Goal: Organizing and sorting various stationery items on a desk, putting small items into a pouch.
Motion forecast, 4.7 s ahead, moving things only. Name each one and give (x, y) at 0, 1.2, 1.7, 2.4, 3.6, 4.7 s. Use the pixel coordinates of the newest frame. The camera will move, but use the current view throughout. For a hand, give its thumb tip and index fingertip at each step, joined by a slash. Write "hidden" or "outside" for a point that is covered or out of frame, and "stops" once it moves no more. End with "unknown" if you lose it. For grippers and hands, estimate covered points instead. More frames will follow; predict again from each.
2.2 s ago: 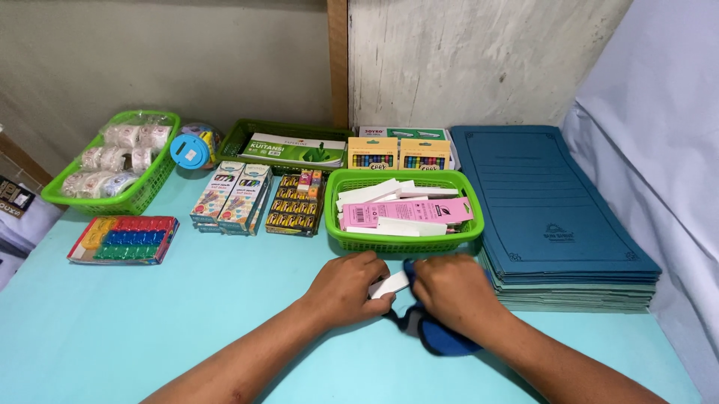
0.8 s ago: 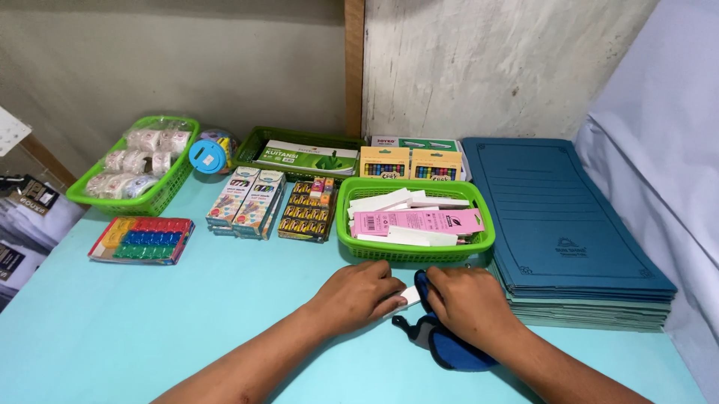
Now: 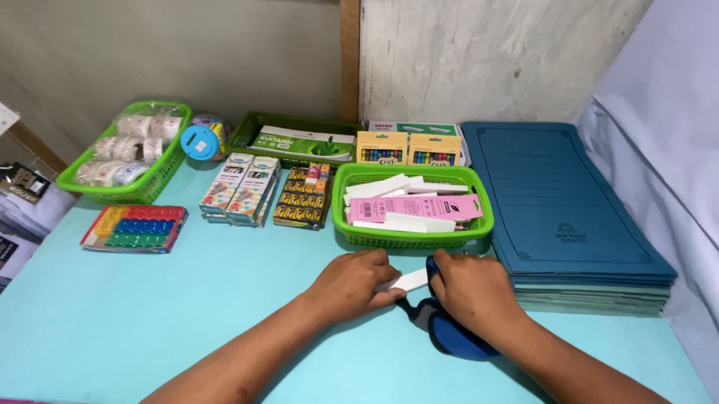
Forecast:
white plastic blade case: (404, 283) (398, 284) (389, 280) (394, 272) (392, 273) (398, 280)
left hand: (402, 297)/(393, 282) (402, 299)/(393, 282) (383, 295)/(374, 275) (399, 287)/(399, 260) (397, 284)/(400, 257) (400, 293)/(405, 267)
right hand: (436, 277)/(440, 265) (421, 289)/(422, 279) (427, 276)/(433, 269) (425, 276)/(423, 268) (439, 272)/(441, 261) (418, 281)/(422, 285)

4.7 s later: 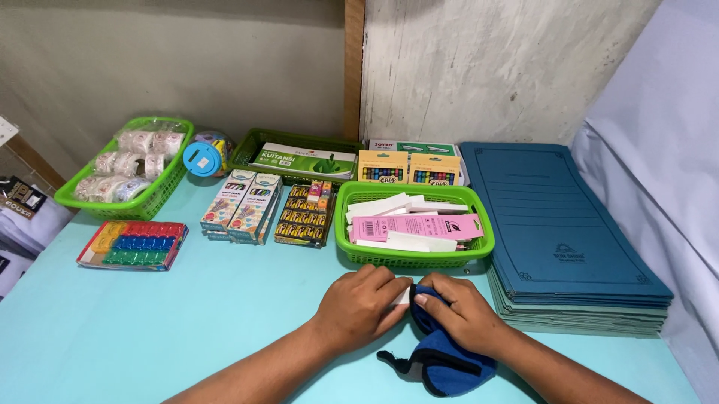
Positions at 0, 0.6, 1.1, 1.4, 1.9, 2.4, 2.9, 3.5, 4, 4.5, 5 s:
white plastic blade case: (399, 296) (401, 299) (399, 297) (399, 297) (396, 292) (380, 293) (385, 293) (386, 295) (387, 289) (391, 289) (393, 296)
left hand: (401, 309)/(407, 283) (407, 310)/(409, 286) (403, 311)/(406, 285) (404, 310)/(405, 286) (405, 307)/(403, 283) (390, 311)/(380, 285) (395, 307)/(388, 284) (400, 309)/(393, 285) (400, 303)/(404, 271) stops
right hand: (419, 298)/(422, 301) (420, 299)/(424, 304) (422, 305)/(424, 296) (418, 298)/(423, 292) (439, 280)/(433, 285) (430, 290)/(440, 288) (427, 308)/(415, 272) (418, 307)/(412, 281) (429, 291)/(424, 269) (424, 300)/(418, 275) (416, 308)/(408, 281)

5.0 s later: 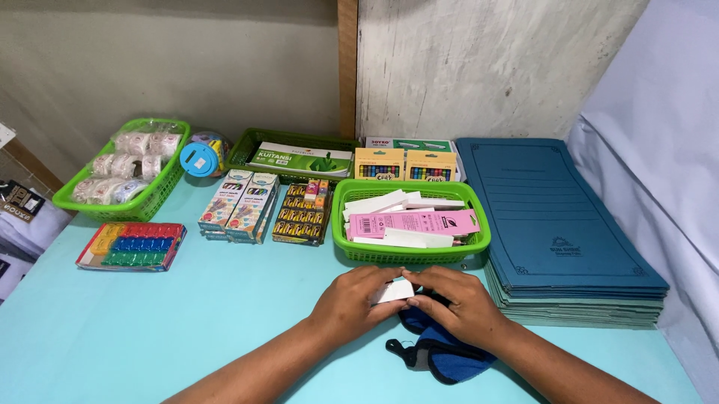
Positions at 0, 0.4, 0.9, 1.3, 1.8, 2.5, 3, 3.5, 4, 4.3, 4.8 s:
blue cloth pouch with black trim: (447, 350) (446, 351) (441, 337) (440, 347) (441, 346) (440, 347) (441, 340) (439, 341) (438, 343) (436, 345) (435, 338)
left hand: (404, 307)/(400, 272) (398, 300)/(395, 272) (383, 299)/(386, 273) (390, 308)/(398, 279) (391, 306)/(398, 281) (390, 309)/(399, 282) (394, 309)/(400, 282) (393, 309)/(399, 282) stops
right hand: (414, 303)/(406, 277) (420, 307)/(415, 263) (426, 288)/(425, 278) (416, 305)/(412, 286) (418, 308)/(411, 289) (420, 307)/(413, 289) (418, 303)/(414, 287) (419, 299)/(417, 284) (417, 304)/(414, 289) (419, 303)/(414, 287) (419, 293)/(417, 277)

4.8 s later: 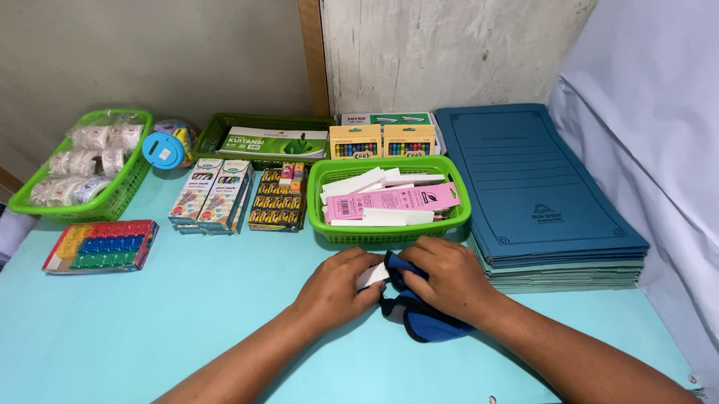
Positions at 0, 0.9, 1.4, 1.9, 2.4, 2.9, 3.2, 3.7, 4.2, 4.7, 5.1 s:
blue cloth pouch with black trim: (425, 315) (413, 308) (359, 312) (359, 312) (359, 312) (359, 312) (359, 312) (359, 312) (393, 317) (419, 320) (406, 316)
white plastic blade case: (372, 275) (347, 256) (239, 258) (154, 266) (156, 260) (148, 280) stops
white plastic blade case: (399, 215) (399, 215) (399, 215) (399, 215) (399, 215) (399, 215) (399, 215) (382, 206) (286, 226) (344, 287) (363, 301)
left hand: (381, 287)/(381, 260) (349, 268)/(355, 243) (247, 253)/(243, 233) (171, 269)/(153, 258) (172, 263)/(156, 266) (261, 234)/(251, 216) (350, 215)/(346, 202) (364, 199)/(357, 190) (260, 205)/(267, 197) (338, 269)/(334, 245) (348, 293)/(359, 256)
right hand: (404, 274)/(401, 258) (388, 268)/(387, 251) (275, 296)/(291, 282) (184, 291)/(186, 265) (187, 285)/(195, 266) (295, 234)/(294, 220) (420, 205)/(418, 194) (417, 231)/(418, 225) (370, 310)/(365, 275) (396, 294)/(382, 261) (385, 289)/(360, 264)

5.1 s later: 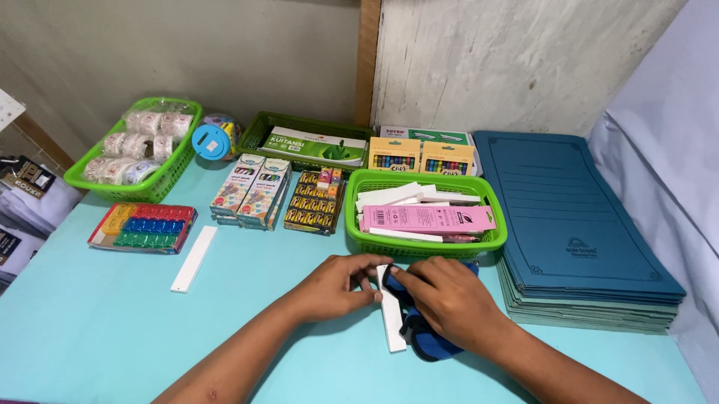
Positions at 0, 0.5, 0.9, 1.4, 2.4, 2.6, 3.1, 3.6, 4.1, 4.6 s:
blue cloth pouch with black trim: (427, 330) (431, 336) (449, 363) (446, 360) (438, 346) (438, 347) (466, 362) (481, 355) stops
white plastic blade case: (391, 309) (393, 314) (388, 308) (385, 304) (394, 321) (393, 321) (378, 298) (387, 285) (404, 292) (402, 294)
left hand: (379, 299)/(391, 264) (383, 302)/(388, 268) (377, 299)/(387, 265) (377, 292)/(382, 262) (380, 297)/(395, 266) (378, 297)/(394, 269) (356, 282)/(363, 268) (363, 287)/(360, 278) (396, 306)/(399, 286) (393, 303)/(397, 292)
right hand: (415, 300)/(395, 271) (410, 304)/(390, 277) (416, 343)/(398, 331) (415, 337)/(397, 322) (413, 304)/(394, 284) (410, 305)/(394, 287) (431, 329)/(413, 319) (411, 312)/(418, 279) (409, 303)/(410, 293) (408, 304)/(411, 299)

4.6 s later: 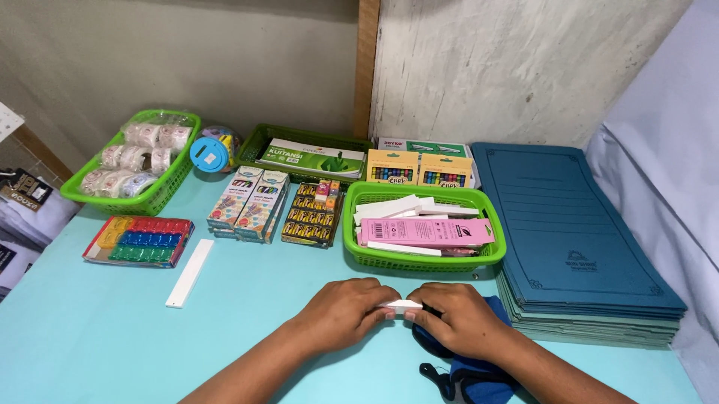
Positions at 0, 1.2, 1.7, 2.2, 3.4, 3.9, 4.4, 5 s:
blue cloth pouch with black trim: (476, 373) (444, 341) (442, 351) (449, 342) (451, 345) (459, 345) stops
white plastic blade case: (401, 305) (373, 287) (386, 302) (391, 296) (385, 293) (357, 277) (361, 279) (380, 283)
small white case cap: hidden (402, 278) (402, 278) (402, 278) (402, 278) (402, 278) (411, 291) (422, 275)
left hand: (391, 314)/(395, 303) (375, 290)/(369, 290) (391, 307)/(391, 297) (391, 301)/(384, 296) (386, 299)/(381, 293) (359, 280)/(354, 277) (362, 284)/(356, 284) (379, 291)/(381, 286)
right hand: (407, 315)/(410, 311) (426, 284)/(427, 274) (416, 303)/(416, 299) (434, 284)/(437, 287) (423, 292)/(422, 286) (413, 302)/(425, 294) (416, 310)/(414, 293) (428, 286)/(431, 269)

